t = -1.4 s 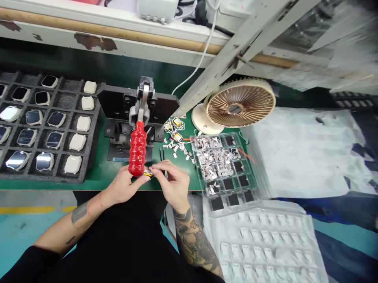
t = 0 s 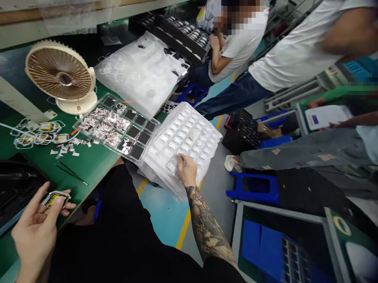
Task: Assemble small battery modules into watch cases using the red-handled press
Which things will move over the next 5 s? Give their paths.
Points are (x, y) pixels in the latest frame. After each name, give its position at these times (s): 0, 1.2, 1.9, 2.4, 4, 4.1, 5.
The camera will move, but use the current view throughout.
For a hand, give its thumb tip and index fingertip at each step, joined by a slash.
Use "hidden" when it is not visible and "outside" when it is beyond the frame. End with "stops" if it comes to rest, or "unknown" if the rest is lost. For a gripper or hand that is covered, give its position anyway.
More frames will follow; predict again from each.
red press handle: outside outside (29, 159) outside hidden outside outside
watch case with yellow battery: (57, 200) outside outside outside hidden hidden hidden
white watch back cover: (179, 161) outside outside outside hidden hidden hidden
left hand: (65, 196)/(52, 184) (18, 225)/(24, 208) (19, 231)/(19, 217) (18, 246)/(1, 236) outside outside outside
right hand: (181, 158)/(178, 155) (32, 213)/(25, 211) outside (27, 201)/outside unknown

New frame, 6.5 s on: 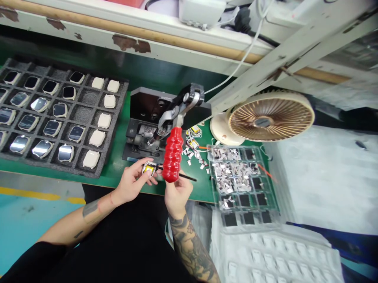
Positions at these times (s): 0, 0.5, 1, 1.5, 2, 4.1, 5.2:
black tweezers: (180, 175) (185, 182) (235, 156) (174, 163) (172, 169) stops
watch case with yellow battery: (149, 168) (147, 166) (149, 169) (146, 167) (146, 168) (147, 171) (144, 175)
white watch back cover: hidden hidden hidden hidden hidden (245, 281) (144, 175)
left hand: (152, 172)/(153, 161) (151, 168)/(150, 156) (151, 169)/(151, 160) (150, 170)/(150, 164) (151, 172)/(148, 164) (162, 185)/(158, 166) (147, 180)/(151, 165)
right hand: (165, 170)/(162, 167) (172, 176)/(172, 171) (216, 154)/(211, 155) (175, 177)/(175, 166) (225, 166)/(221, 161) (240, 269)/(241, 263) (151, 181)/(148, 174)

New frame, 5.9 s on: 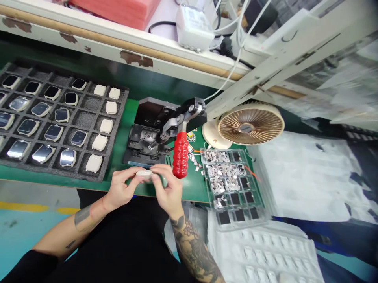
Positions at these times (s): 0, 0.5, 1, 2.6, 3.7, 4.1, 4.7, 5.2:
red press handle: (181, 155) (277, 50) (289, 56) hidden (178, 157) stops
black tweezers: (171, 172) (171, 172) (171, 172) (171, 172) (198, 189) (173, 184) (185, 185) (221, 172)
watch case with yellow battery: hidden (146, 152) hidden (91, 101) (94, 102) stops
watch case with yellow battery: (79, 138) (79, 138) (79, 138) (79, 138) (146, 170) (148, 171) (146, 169) (146, 168)
white watch back cover: hidden (146, 152) hidden (91, 101) (94, 102) stops
left hand: (143, 176)/(147, 172) (143, 177)/(144, 165) (141, 182)/(143, 169) (93, 101)/(93, 96) (151, 173)/(151, 167) (151, 174)/(152, 165) (151, 174)/(150, 162) (150, 172)/(150, 162)
right hand: (156, 174)/(154, 170) (233, 174)/(255, 117) (148, 156)/(141, 150) unknown

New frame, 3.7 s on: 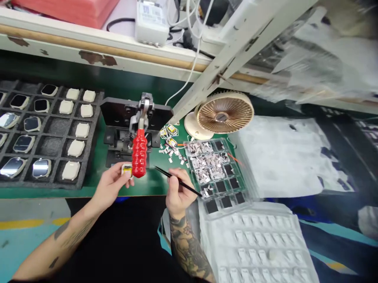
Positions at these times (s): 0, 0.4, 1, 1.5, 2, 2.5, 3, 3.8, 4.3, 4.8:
black tweezers: (178, 182) (155, 179) (167, 180) (197, 162) (173, 160) (159, 165) stops
watch case with yellow battery: (127, 170) (131, 170) (128, 169) (128, 168) (134, 171) (134, 173) (135, 177) (136, 178) (131, 178) (145, 184)
left hand: (131, 172)/(133, 166) (133, 173)/(135, 163) (133, 173)/(132, 161) (132, 171)/(132, 161) (135, 174)/(132, 166) (134, 176)/(130, 170) (136, 179)/(138, 178) (139, 181)/(139, 182) (134, 181)/(130, 178) (155, 188)/(152, 169)
right hand: (171, 176)/(167, 172) (146, 177)/(143, 174) (155, 177)/(153, 174) (193, 158)/(187, 159) (171, 157)/(167, 151) (205, 160)/(200, 158) (207, 159)/(205, 155) (141, 178)/(137, 172) (146, 192)/(148, 178) (244, 246)/(245, 238)

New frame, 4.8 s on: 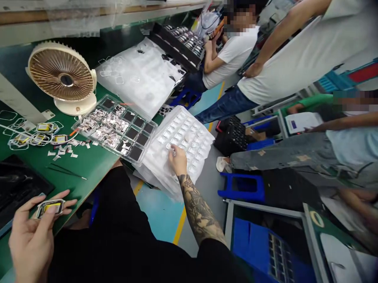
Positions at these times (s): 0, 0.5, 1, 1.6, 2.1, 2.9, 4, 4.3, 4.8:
watch case with yellow battery: (51, 208) (60, 202) (3, 239) outside outside outside outside outside hidden
white watch back cover: (174, 150) (153, 145) (1, 238) outside outside outside outside outside hidden
left hand: (60, 201)/(49, 187) (67, 205)/(60, 194) (33, 228)/(29, 209) (12, 230)/(21, 214) outside/(9, 214) (23, 243)/outside outside outside outside
right hand: (170, 152)/(169, 147) (153, 146)/(155, 139) (32, 224)/(5, 232) (16, 219)/(21, 219) outside (28, 197)/(7, 200) (17, 231)/outside unknown

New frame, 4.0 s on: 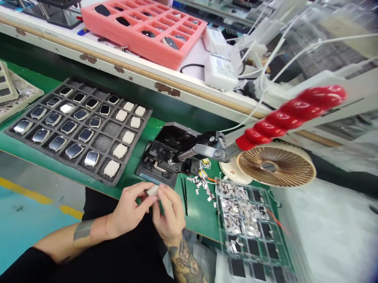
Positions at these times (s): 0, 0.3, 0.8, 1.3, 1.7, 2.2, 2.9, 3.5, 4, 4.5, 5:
red press handle: (291, 118) (283, 118) (156, 169) stops
black tweezers: (184, 195) (184, 195) (184, 195) (188, 200) (198, 217) (179, 205) (180, 208) (192, 213) (236, 194) (180, 187) (179, 189)
watch case with yellow battery: (153, 190) (113, 132) (112, 127) stops
watch case with yellow battery: (92, 158) (92, 157) (92, 156) (110, 167) (158, 186) (157, 188) (156, 188) (155, 185) (160, 190) stops
white watch back cover: (153, 190) (113, 132) (112, 127) stops
left hand: (156, 198)/(160, 189) (113, 137)/(115, 128) (100, 152)/(93, 148) (118, 179)/(119, 162) (164, 186)/(162, 180) (160, 189)/(161, 181) (160, 191)/(162, 180) (160, 188)/(160, 180) (158, 188)/(159, 179) (160, 190)/(159, 183) (162, 193)/(157, 185)
right hand: (160, 199)/(162, 189) (305, 168)/(318, 101) (191, 188)/(211, 188) (191, 201)/(184, 193) (189, 208)/(185, 200) (171, 199)/(168, 193) (173, 202)/(170, 196) (181, 205)/(178, 198) (227, 188)/(219, 186) (186, 198)/(185, 189) (238, 212)/(234, 206)

